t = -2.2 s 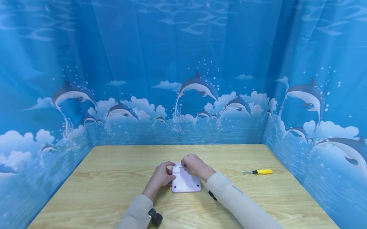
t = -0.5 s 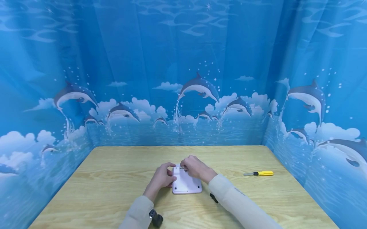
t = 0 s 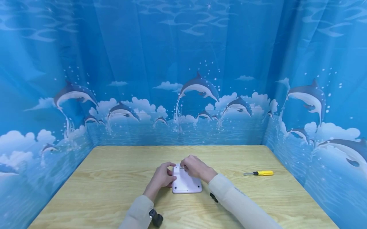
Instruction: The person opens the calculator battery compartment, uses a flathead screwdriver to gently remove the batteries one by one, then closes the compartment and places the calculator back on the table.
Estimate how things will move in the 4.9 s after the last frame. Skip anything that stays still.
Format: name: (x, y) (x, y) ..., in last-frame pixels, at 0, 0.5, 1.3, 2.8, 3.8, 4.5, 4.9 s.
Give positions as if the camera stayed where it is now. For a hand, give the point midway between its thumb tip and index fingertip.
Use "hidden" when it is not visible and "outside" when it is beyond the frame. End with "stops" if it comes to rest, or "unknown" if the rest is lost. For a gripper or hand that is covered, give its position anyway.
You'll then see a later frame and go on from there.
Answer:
small white battery cover: (183, 167) (183, 167) (184, 166) (189, 164) (192, 164) (195, 163) (197, 162)
right hand: (183, 168) (182, 168) (183, 168) (189, 166) (191, 166) (193, 165) (196, 164)

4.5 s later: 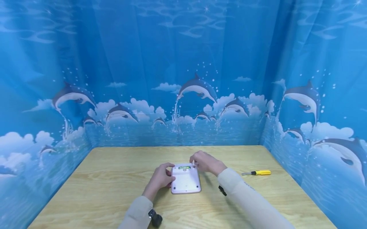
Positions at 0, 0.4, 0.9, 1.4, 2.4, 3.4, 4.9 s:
small white battery cover: (194, 163) (196, 162) (198, 162) (201, 161) (206, 160) (213, 159) (215, 161)
right hand: (192, 165) (195, 164) (197, 163) (200, 162) (205, 161) (210, 161) (213, 163)

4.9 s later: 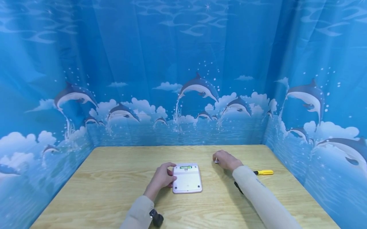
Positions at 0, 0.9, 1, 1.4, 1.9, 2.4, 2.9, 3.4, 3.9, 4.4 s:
right hand: (215, 163) (215, 163) (215, 163) (215, 162) (216, 162) (217, 161) (220, 161) (230, 164) (246, 168) (258, 172)

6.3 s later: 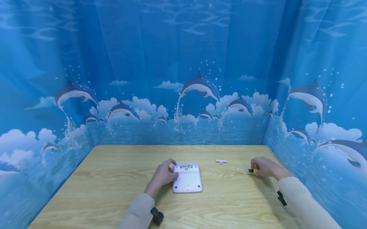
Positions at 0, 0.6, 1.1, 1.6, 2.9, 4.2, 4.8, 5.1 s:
yellow-handled screwdriver: (253, 170) (242, 167) (232, 165) (224, 163) (216, 161) (202, 159) (199, 159) (199, 159)
right hand: (255, 172) (241, 170) (231, 167) (223, 165) (216, 163) (202, 161) (201, 160) (199, 160)

